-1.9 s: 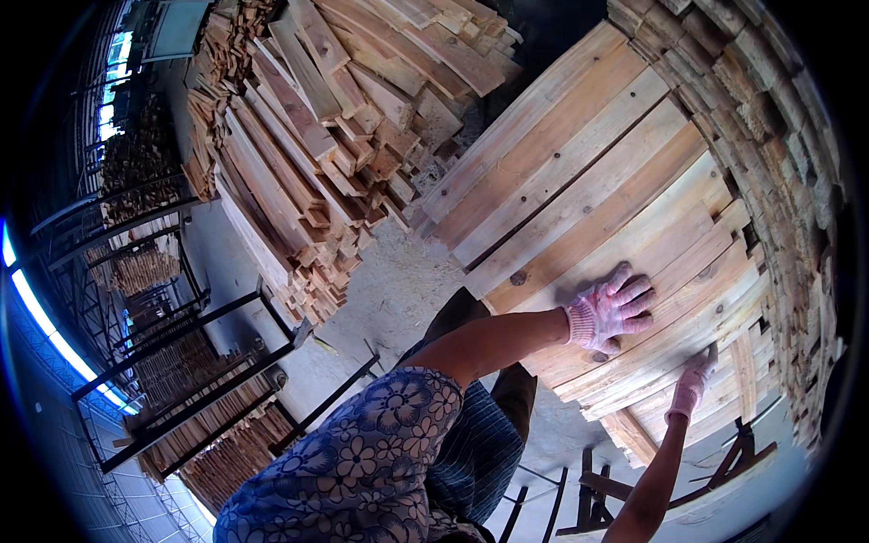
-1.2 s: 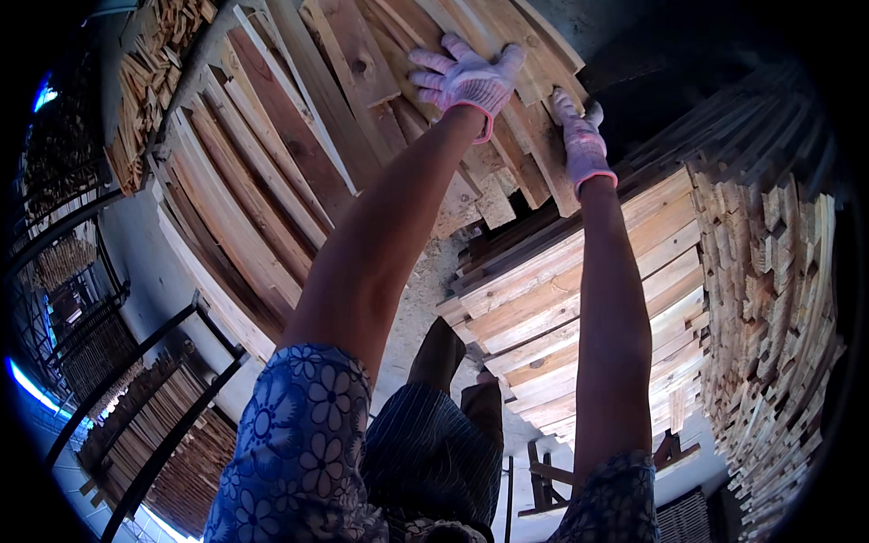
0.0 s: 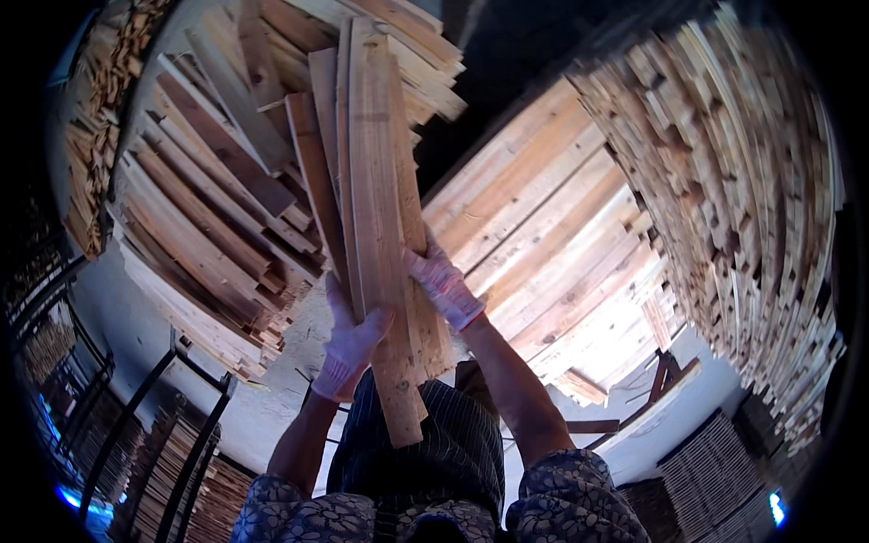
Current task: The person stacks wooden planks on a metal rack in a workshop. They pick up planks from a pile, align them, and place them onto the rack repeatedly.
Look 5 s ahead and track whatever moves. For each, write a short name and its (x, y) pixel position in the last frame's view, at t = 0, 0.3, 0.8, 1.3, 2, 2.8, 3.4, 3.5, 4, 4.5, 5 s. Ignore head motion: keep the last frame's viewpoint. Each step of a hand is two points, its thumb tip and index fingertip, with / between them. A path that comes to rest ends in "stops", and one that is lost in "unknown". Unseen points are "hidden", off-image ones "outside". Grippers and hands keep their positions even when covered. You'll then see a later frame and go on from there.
bundle of mixed wooden planks: (377, 224) (536, 297) (620, 359) (626, 364) (623, 367) (634, 373) (621, 374) (621, 374) (637, 388) (628, 375) (628, 375)
orange-brown plank: hidden hidden hidden (603, 351) (607, 350) (612, 337) (616, 345) stops
long pinkish wooden slat: hidden hidden hidden hidden hidden hidden hidden hidden (612, 356) (606, 357) (585, 293)
left hand: (389, 313)/(336, 273) (492, 414)/(455, 349) (579, 399)/(594, 362) (599, 357)/(594, 322) (587, 354)/(579, 324) (556, 323)/(567, 292) (597, 360)/(590, 337) (594, 359)/(587, 334) (596, 344)/(614, 338) (608, 361)/(598, 346) (555, 313)/(542, 297)
right hand: (399, 249)/(412, 215) (517, 366)/(529, 332) (601, 380)/(612, 375) (628, 349)/(652, 351) (602, 377)/(623, 377) (591, 324)/(610, 313) (624, 352)/(646, 350) (623, 354)/(645, 352) (639, 390)/(651, 379) (622, 368)/(643, 365) (611, 377)/(639, 370)

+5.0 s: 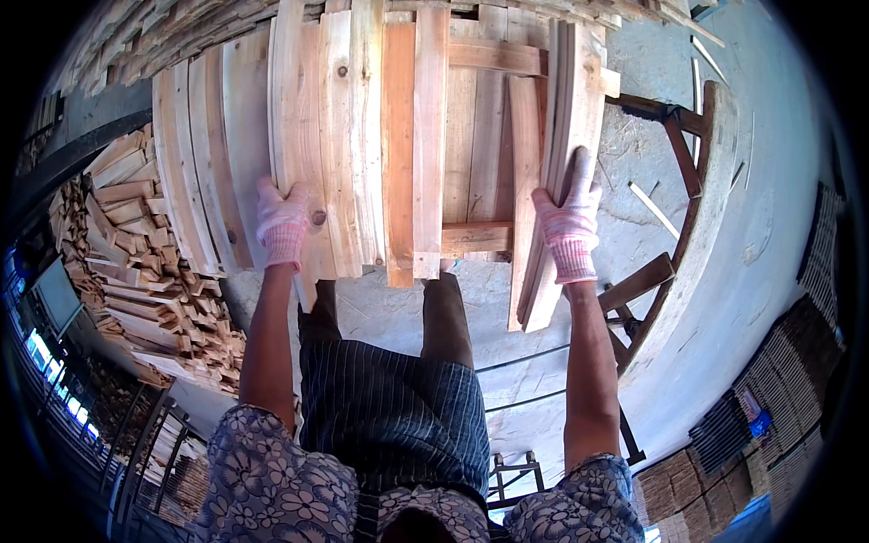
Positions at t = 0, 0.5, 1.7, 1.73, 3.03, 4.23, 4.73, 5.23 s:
bundle of mixed wooden planks: (568, 170) (574, 169) (570, 171) (574, 172) (582, 158) (551, 165) (470, 140) (507, 149)
short tan plank: (525, 190) (525, 190) (519, 160) (524, 161) (476, 148) stops
narrow tan wooden slat: hidden hidden hidden hidden (546, 178) (374, 178) (375, 153) (368, 143)
long pinkish wooden slat: (288, 143) (305, 150) (286, 165) (286, 165) (286, 165) (286, 165) (286, 165) (292, 154)
left hand: (310, 184)/(289, 183) (329, 171)/(285, 144) (517, 148)/(505, 118) (522, 154)/(514, 121) (544, 206)/(532, 192) (394, 193)/(358, 161) (396, 196)/(369, 163) (337, 184)/(281, 160)
right hand: (540, 192)/(582, 149) (456, 153)/(493, 121) (550, 173)/(585, 140) (552, 175)/(587, 142) (578, 172)/(613, 145) (530, 159)/(567, 129) (456, 163)/(489, 113) (482, 173)/(516, 135)

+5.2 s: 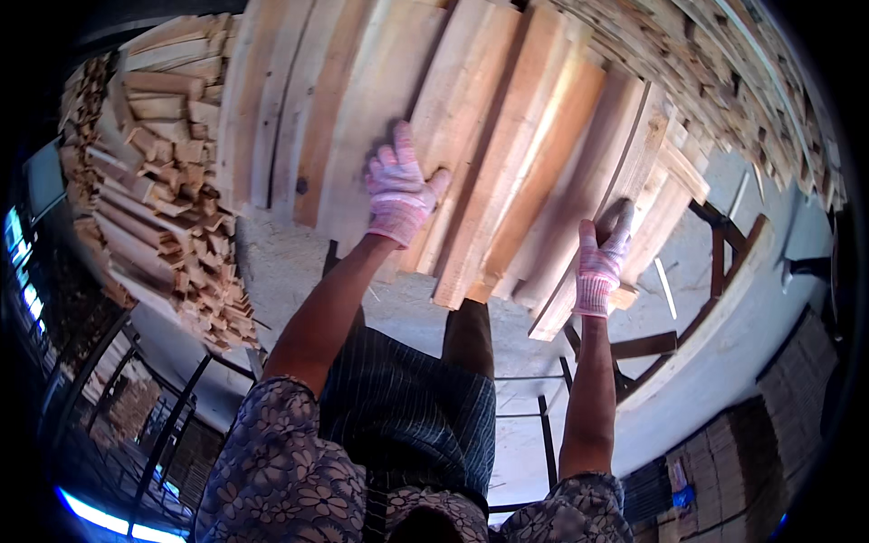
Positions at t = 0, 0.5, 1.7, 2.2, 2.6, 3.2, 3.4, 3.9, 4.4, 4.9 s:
narrow tan wooden slat: (500, 156) (500, 156) (441, 69) outside outside outside outside outside stops
long pinkish wooden slat: (432, 129) (437, 125) (192, 147) (191, 135) (285, 275) (319, 252) (329, 234) (323, 262) (325, 232) (356, 225)
left hand: (445, 175)/(395, 123) (442, 174)/(402, 136) (211, 112)/(221, 90) (232, 167)/(244, 152) (307, 285)/(319, 279) (346, 270)/(357, 262) (353, 251)/(363, 244) (352, 271)/(357, 262) (364, 241)/(362, 226) (386, 239)/(391, 243)
right hand: (584, 222)/(623, 203) (633, 217)/(649, 201) (462, 139)/(464, 75) (411, 12)/outside (432, 4)/outside (435, 9)/outside (439, 8)/outside (247, 149)/(262, 135) (248, 152)/(264, 144) (258, 151)/(269, 136)

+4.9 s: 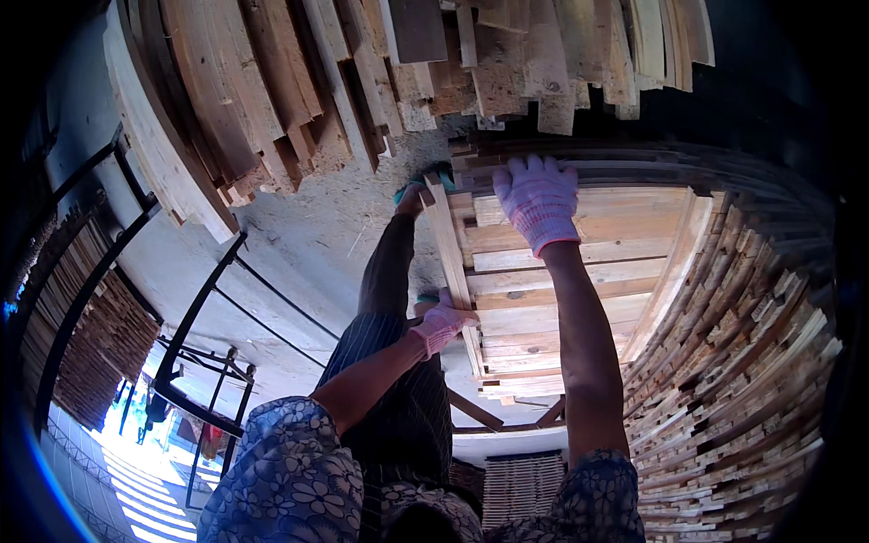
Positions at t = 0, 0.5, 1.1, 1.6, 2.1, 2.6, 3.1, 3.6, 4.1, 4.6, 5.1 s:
long pinkish wooden slat: (455, 271) (454, 279) (438, 281) (505, 268) (510, 269) (504, 285) (504, 285) (504, 285) (504, 285) (504, 285) (486, 283)
left hand: (478, 323)/(462, 304) (467, 333)/(461, 305) (459, 322)/(458, 316) (433, 210)/(429, 185) (473, 175)/(479, 165) (478, 184)/(485, 166) (508, 158)/(494, 157) (517, 159)/(519, 147) (468, 176)/(457, 159) (487, 223)/(480, 174) (462, 203)/(492, 199)
right hand: (504, 173)/(520, 172) (502, 177)/(519, 174) (485, 269)/(506, 225) (496, 321)/(520, 310) (496, 334)/(517, 317) (531, 168)/(524, 163) (512, 151)/(515, 144) (546, 160)/(536, 153) (643, 165)/(639, 154) (551, 276)/(586, 248) (486, 314)/(507, 296)

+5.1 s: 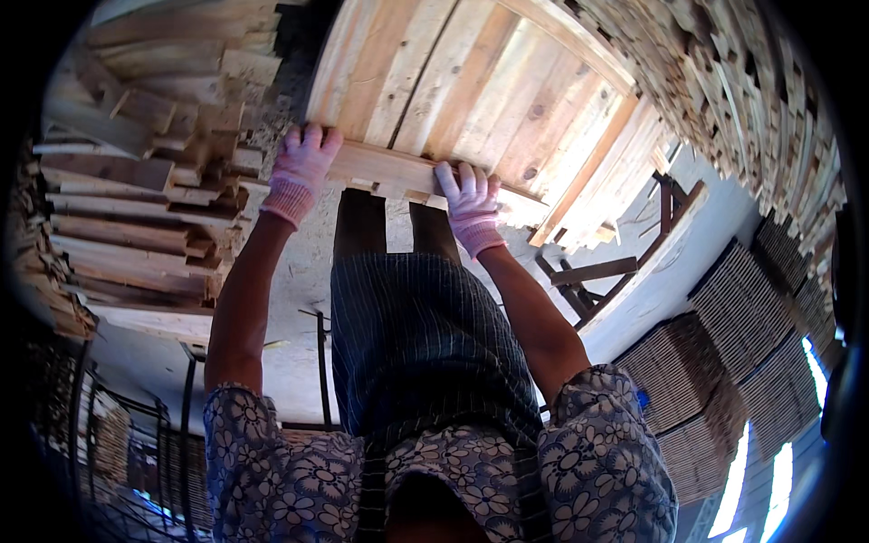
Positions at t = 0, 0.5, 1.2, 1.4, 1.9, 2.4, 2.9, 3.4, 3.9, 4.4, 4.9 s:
narrow tan wooden slat: (563, 30) (563, 30) (563, 30) (563, 30) (563, 30) (563, 30) outside outside stops
long pinkish wooden slat: (407, 176) (432, 179) (424, 178) (425, 179) (416, 176) (411, 167) (422, 174) stops
bundle of brown and white planks: hidden hidden hidden hidden hidden hidden (140, 241) (140, 241) (114, 233) (172, 288) (268, 285)
long whitish plank: hidden hidden hidden hidden hidden hidden (150, 314) (140, 308) (99, 284) (151, 340) (221, 330)
left hand: (321, 160)/(332, 134) (366, 189)/(387, 154) (443, 182)/(451, 164) (436, 194)/(451, 164) (443, 189)/(452, 169) (476, 195)/(476, 174) (373, 272)/(345, 262) (201, 261)/(195, 305) (155, 256)/(140, 268) (244, 347)/(254, 309) (336, 341)/(300, 308)
right hand: (453, 192)/(441, 164) (517, 242)/(522, 246) (535, 217)/(516, 210) (542, 253)/(519, 244) (571, 231)/(557, 228) (572, 129)/(585, 105) (552, 23)/outside (190, 259)/(157, 213) (197, 240)/(159, 194) (255, 374)/(231, 276) (333, 344)/(320, 267)

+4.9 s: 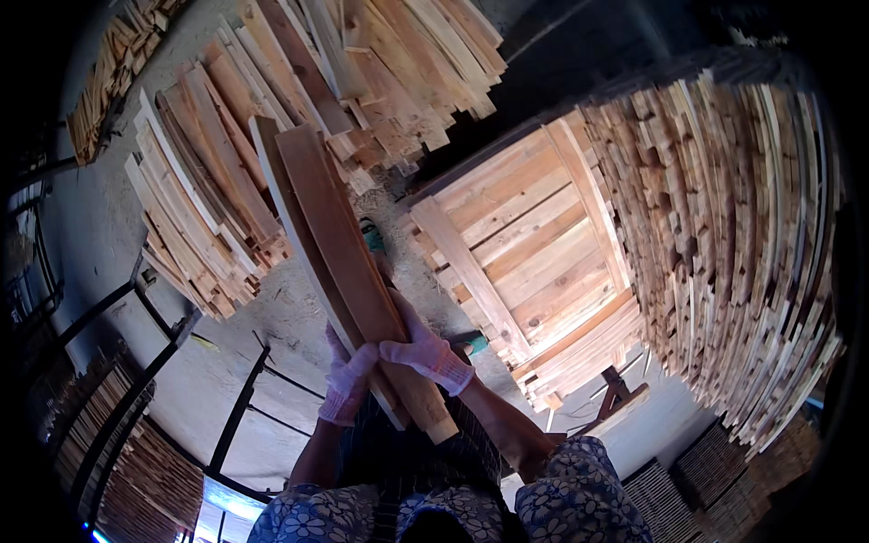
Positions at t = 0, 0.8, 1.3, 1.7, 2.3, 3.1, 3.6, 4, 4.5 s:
bundle of brown and white planks: (346, 271) (557, 294) (544, 277) (544, 277) (544, 277) (555, 281) (529, 247) (567, 348) (585, 375)
long whitish plank: (310, 265) (508, 244) (497, 209) (494, 201) (501, 202) (527, 222) (514, 238) (564, 344) (584, 373)
yellowish knotted plank: hidden hidden (596, 386) (595, 360) (604, 357) stops
reddish tan plank: hidden (582, 308) (589, 394) (592, 365) (588, 375) (603, 367) stops
golden tan plank: hidden hidden (556, 294) (556, 294) (556, 294) (563, 293) (541, 257) (569, 359) (592, 382)
left hand: (370, 348)/(338, 311) (464, 293)/(472, 253) (483, 229)/(503, 195) (480, 225)/(502, 190) (485, 230)/(505, 195) (499, 253)/(515, 218) (523, 239)/(504, 218) (553, 347)/(547, 325) (573, 378)/(576, 362)
right hand: (379, 344)/(386, 290) (536, 299)/(568, 305) (559, 387)/(581, 389) (561, 364)/(583, 365) (560, 375)/(579, 379) (539, 287)/(564, 288) (510, 256)/(543, 247) (543, 355)/(567, 352) (575, 377)/(592, 375)

